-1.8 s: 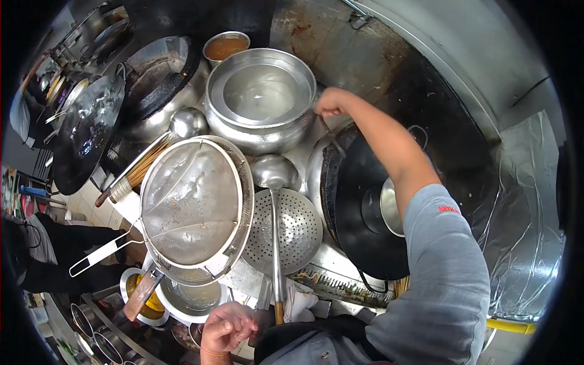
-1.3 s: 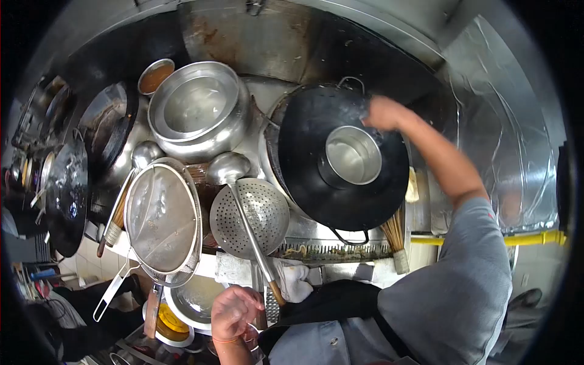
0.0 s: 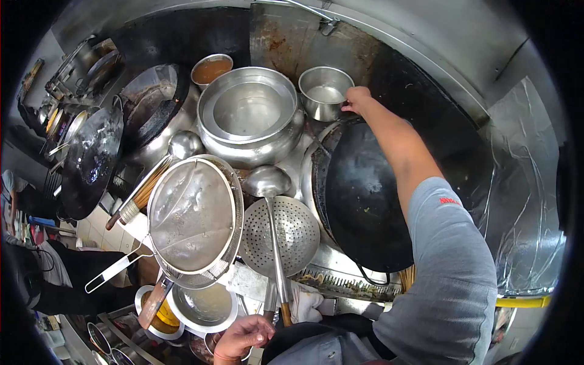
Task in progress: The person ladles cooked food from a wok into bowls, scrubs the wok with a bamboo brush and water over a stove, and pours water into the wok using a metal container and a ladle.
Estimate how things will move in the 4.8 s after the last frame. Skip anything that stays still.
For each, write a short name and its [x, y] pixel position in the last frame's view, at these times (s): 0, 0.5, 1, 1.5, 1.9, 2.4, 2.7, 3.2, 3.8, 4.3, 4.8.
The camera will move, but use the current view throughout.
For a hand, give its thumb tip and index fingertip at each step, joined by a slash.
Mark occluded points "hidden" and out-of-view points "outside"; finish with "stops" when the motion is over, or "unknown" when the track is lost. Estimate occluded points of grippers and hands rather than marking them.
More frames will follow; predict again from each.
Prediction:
steel ladle with wooden grip: [272, 219] [272, 219] [272, 219] [272, 219] [272, 219] [272, 219] [272, 219] [272, 219] [272, 219] [272, 219] [283, 211]
long white cloth: hidden hidden hidden hidden [321, 291] [320, 313] [317, 314] [322, 298] hidden hidden hidden
left hand: [262, 335]/[271, 329] [256, 334]/[268, 326] outside [305, 311]/[292, 301] [333, 318]/[327, 312] [318, 356]/[316, 351] [313, 363]/[311, 358] outside outside [301, 341]/[296, 335] [316, 337]/[306, 319]
right hand: [345, 92]/[343, 92] [361, 88]/[363, 90] [470, 261]/[469, 249] [395, 354]/[395, 344] [358, 341]/[360, 331] [330, 344]/[332, 346] [333, 355]/[335, 348] [351, 320]/[355, 307] [305, 352]/[300, 341] [325, 348]/[317, 339] [296, 302]/[301, 298]

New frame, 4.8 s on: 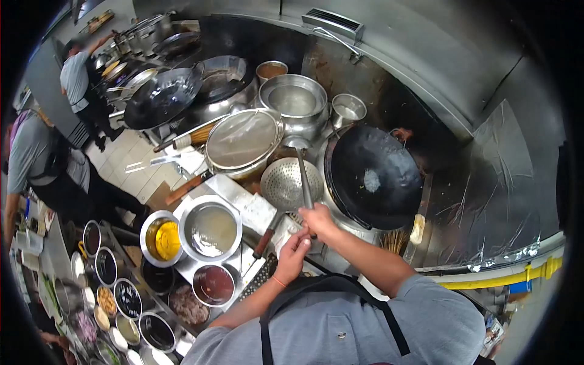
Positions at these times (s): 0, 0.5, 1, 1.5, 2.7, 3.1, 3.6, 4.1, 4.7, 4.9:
steel ladle with wooden grip: [302, 169] [337, 39] [353, 60] [309, 106] [399, 207] [394, 211] [390, 222] stops
white towel with red trim: [298, 240] [295, 235] [298, 238] [299, 249] [280, 303] [284, 327] [257, 331] [256, 330] [317, 336] [322, 342]
left hand: [308, 244]/[303, 230] [292, 252]/[286, 228] [302, 248]/[294, 224] [300, 256]/[292, 242] [273, 298]/[283, 281] [283, 328]/[285, 308] [228, 331]/[251, 319] [255, 333]/[267, 325] [313, 346]/[312, 333] [295, 337]/[295, 331]
right hand: [299, 212]/[302, 215] [349, 85]/[353, 81] [390, 92]/[391, 79] [312, 120]/[318, 124] [423, 235]/[419, 237] [411, 260]/[412, 242] [263, 340]/[261, 324] [269, 346]/[259, 336] [319, 333]/[322, 318] [341, 335]/[346, 324]

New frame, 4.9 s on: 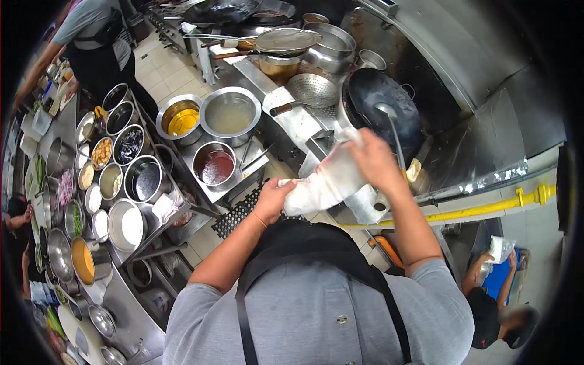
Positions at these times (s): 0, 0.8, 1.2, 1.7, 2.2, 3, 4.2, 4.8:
steel ladle with wooden grip: [394, 132] [394, 132] [394, 132] [394, 132] [398, 125] [337, 39] [401, 101] [345, 41]
white towel with red trim: [324, 182] [315, 171] [315, 177] [305, 183] [331, 150] [280, 82] [326, 108] [297, 95]
left hand: [295, 180]/[295, 180] [254, 165]/[274, 159] [297, 162]/[318, 160] [302, 172]/[309, 171] [322, 126]/[340, 142] [267, 66]/[289, 86] [330, 97]/[337, 104] [299, 80]/[304, 87]
right hand: [352, 143]/[355, 140] [384, 129]/[377, 133] [333, 156]/[344, 146] [308, 183]/[315, 177] [403, 163]/[404, 162] [335, 44]/[337, 45] [414, 121]/[412, 123] [347, 46]/[350, 48]

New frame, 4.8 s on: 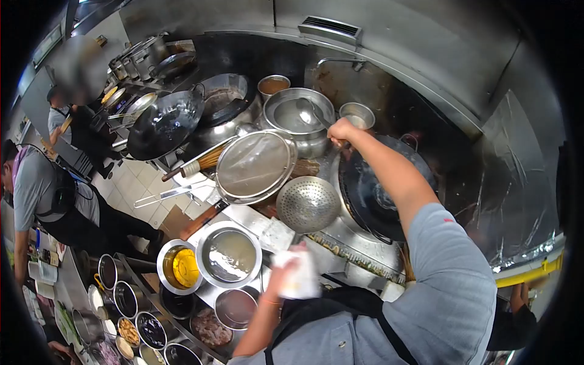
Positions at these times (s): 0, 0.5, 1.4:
steel ladle with wooden grip: [321, 120] [320, 129] [389, 215]
white towel with red trim: [297, 274] [280, 260] [325, 253]
left hand: [292, 254]/[299, 250] [272, 244]/[292, 246] [327, 237]/[333, 241]
right hand: [328, 134]/[333, 137] [333, 131]/[326, 136] [391, 264]/[388, 253]

